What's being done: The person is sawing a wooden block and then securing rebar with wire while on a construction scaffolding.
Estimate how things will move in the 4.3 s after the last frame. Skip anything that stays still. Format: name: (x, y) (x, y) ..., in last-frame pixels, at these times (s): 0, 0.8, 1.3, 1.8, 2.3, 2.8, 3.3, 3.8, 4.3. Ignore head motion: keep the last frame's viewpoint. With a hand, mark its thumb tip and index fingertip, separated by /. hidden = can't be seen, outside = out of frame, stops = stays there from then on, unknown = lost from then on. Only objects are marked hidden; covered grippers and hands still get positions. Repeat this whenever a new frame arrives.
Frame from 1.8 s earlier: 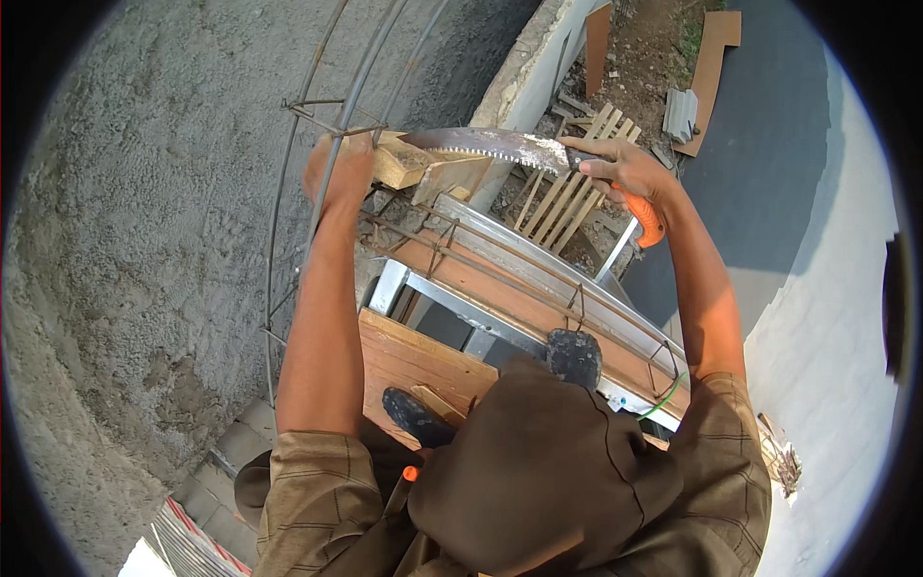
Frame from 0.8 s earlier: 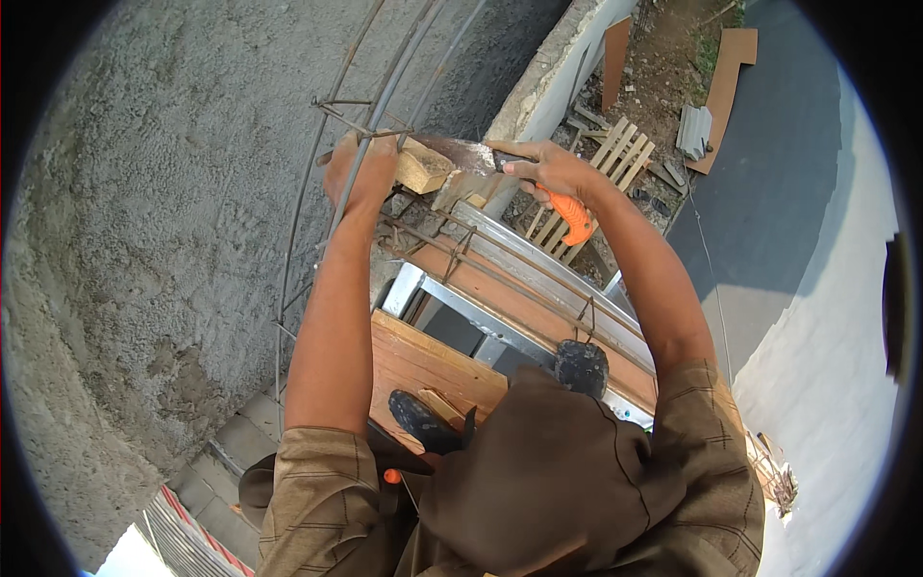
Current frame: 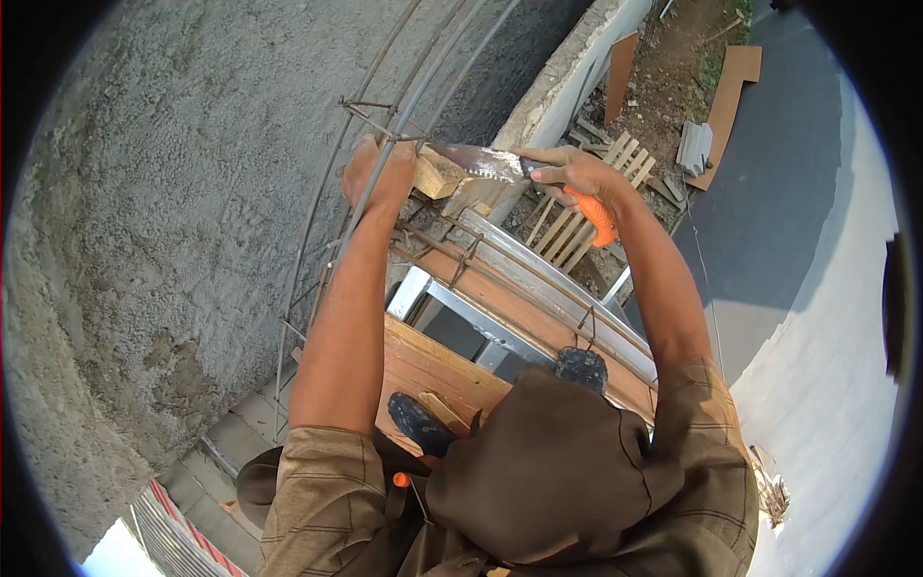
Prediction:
curved pruning saw with orange handle: (498, 164) (537, 164) (485, 155) (489, 151) (595, 156) (611, 146) (490, 146) (499, 146) (520, 160)
short wooden block: (418, 164) (420, 147) (413, 142) (414, 140) (425, 146) (426, 152) (420, 147) (422, 147) (410, 140)
left hand: (405, 144)/(383, 150) (418, 129)/(399, 136) (417, 126)/(401, 133) (418, 131)/(399, 132) (423, 128)/(401, 137) (418, 126)/(399, 135) (412, 126)/(390, 133) (410, 129)/(394, 137) (405, 131)/(385, 133)
right hand: (559, 180)/(540, 156) (562, 178)/(548, 156) (537, 168)/(522, 146) (534, 170)/(520, 148) (612, 178)/(599, 163) (652, 175)/(638, 158) (534, 160)/(523, 147) (550, 158)/(534, 142) (571, 172)/(558, 159)

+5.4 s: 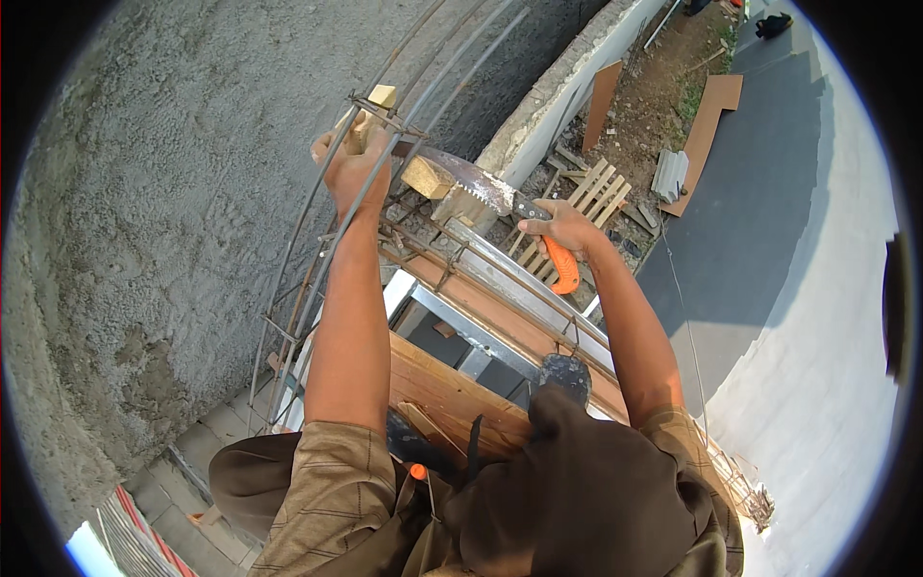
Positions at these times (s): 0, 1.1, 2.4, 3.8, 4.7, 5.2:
curved pruning saw with orange handle: (490, 190) (486, 188) (479, 177) (554, 205) (580, 234) (477, 180)
short wooden block: (363, 118) (412, 180) (423, 179) stops
left hand: (375, 127)/(354, 123) (422, 192)/(425, 189) (440, 191)/(402, 157) (449, 192)/(415, 159) (439, 187)/(406, 156) (439, 194)/(406, 156)
right hand: (518, 228)/(522, 222) (519, 224)/(522, 214) (547, 201)/(524, 179) (571, 223)/(549, 198) (586, 254)/(578, 229) (514, 210)/(500, 184)

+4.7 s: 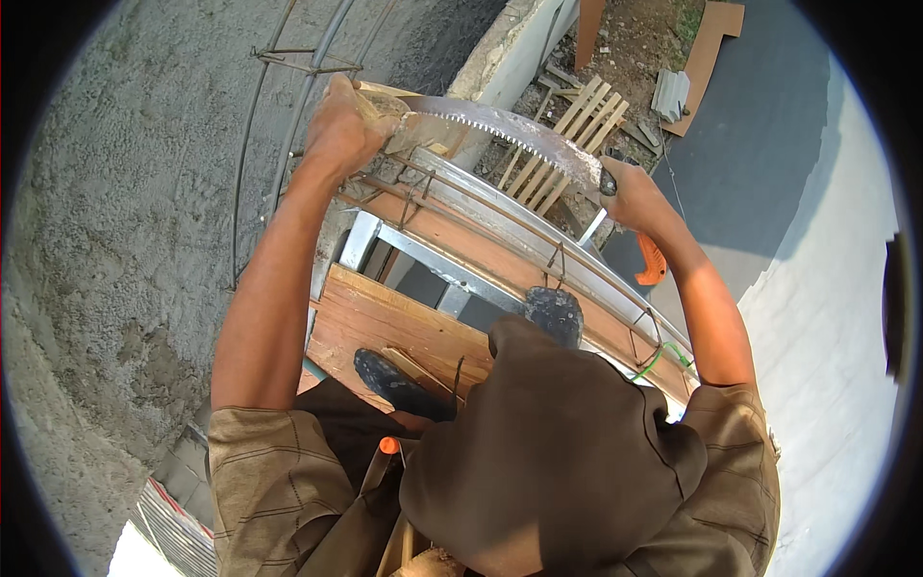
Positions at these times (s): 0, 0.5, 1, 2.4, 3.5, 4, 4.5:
curved pruning saw with orange handle: (562, 153) (443, 104) (441, 107) (482, 116) (439, 115) (438, 118) (486, 135)
right hand: (570, 174)/(560, 147) (487, 132)/(469, 105) (487, 140)/(475, 113) (497, 145)/(492, 109) (472, 138)/(457, 105) (481, 140)/(466, 108) (501, 150)/(483, 110)

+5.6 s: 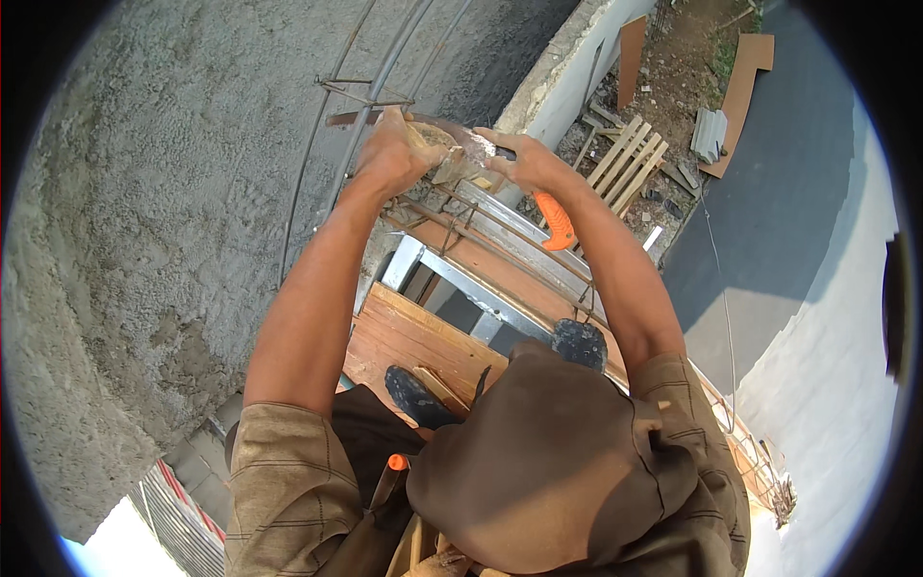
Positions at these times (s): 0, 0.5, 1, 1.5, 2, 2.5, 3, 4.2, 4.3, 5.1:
curved pruning saw with orange handle: (473, 144) (493, 160) (525, 172) (568, 187) (544, 188) (519, 189) (548, 205) (530, 164) (481, 151) (559, 199)
left hand: (442, 154)/(403, 122) (440, 154)/(399, 122) (443, 152)/(402, 119) (441, 152)/(400, 120) (446, 151)/(402, 118) (443, 151)/(404, 120) (448, 151)/(406, 117) (453, 144)/(409, 112) (456, 142)/(411, 112) (450, 103)/(422, 92)
right hand: (506, 174)/(496, 138) (529, 189)/(517, 150) (546, 197)/(537, 158) (580, 209)/(566, 167) (565, 214)/(558, 171) (546, 221)/(546, 178) (575, 244)/(576, 205) (545, 189)/(534, 154) (502, 176)/(490, 141) (570, 224)/(568, 221)

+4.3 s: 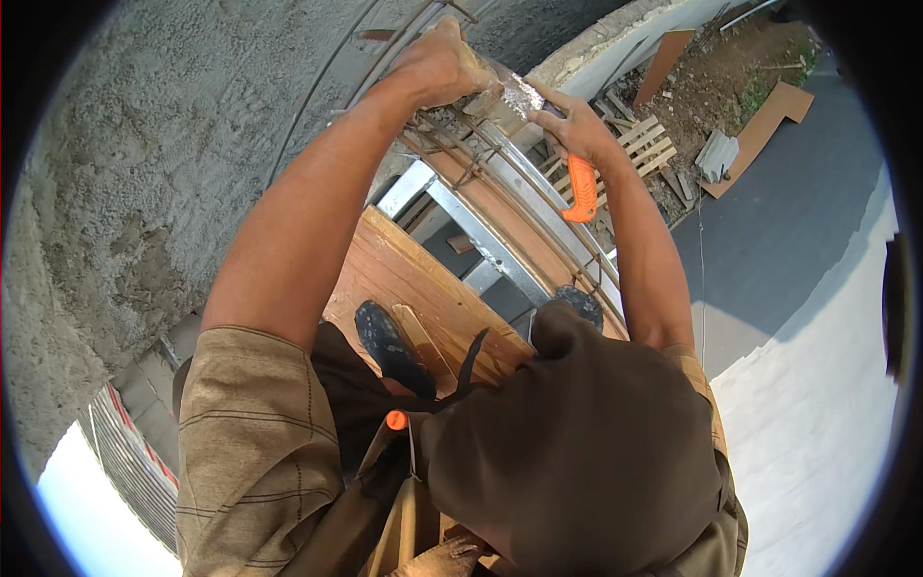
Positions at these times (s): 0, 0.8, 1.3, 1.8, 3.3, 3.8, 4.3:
curved pruning saw with orange handle: (521, 95) (587, 165) (754, 200) (606, 456) hidden hidden hidden
short wooden block: (475, 65) (485, 71) (471, 54) (460, 42) (475, 43) (451, 56) (451, 56)
metal rebar bending bar with hooked end: hidden hidden hidden (584, 490) hidden (764, 563) hidden
left hand: (499, 78)/(456, 38) (504, 39)/(472, 22) (504, 49)/(482, 31) (466, 19)/(452, 6) (497, 49)/(479, 25) outside outside
right hand: (538, 125)/(531, 88) (593, 192)/(590, 190) (750, 234)/(739, 226) (563, 461)/(592, 465) (657, 454)/(676, 451) unknown

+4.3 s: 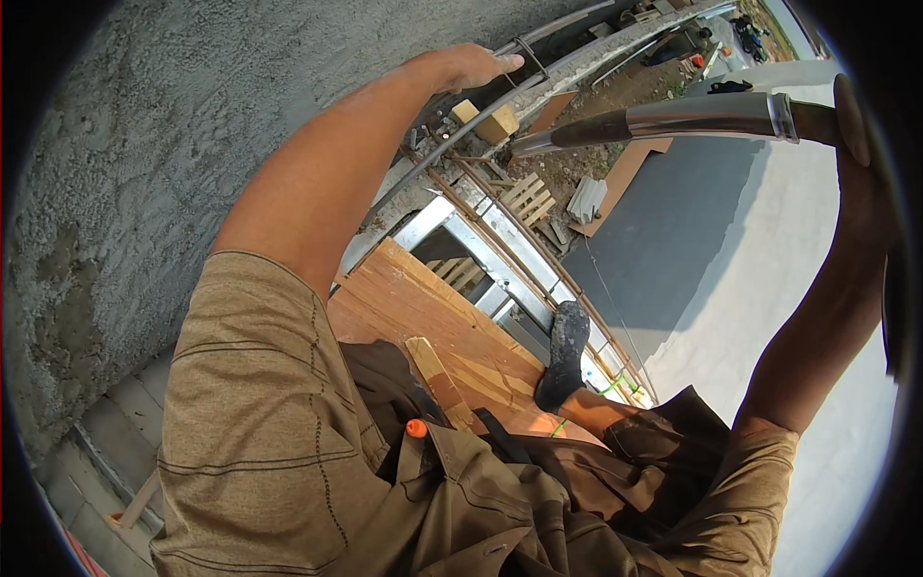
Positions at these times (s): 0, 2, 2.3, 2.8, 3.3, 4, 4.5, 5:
metal rebar bending bar with hooked end: (736, 117) (657, 123) (610, 119) (674, 135) (643, 133) (554, 121) (548, 110) (589, 103)

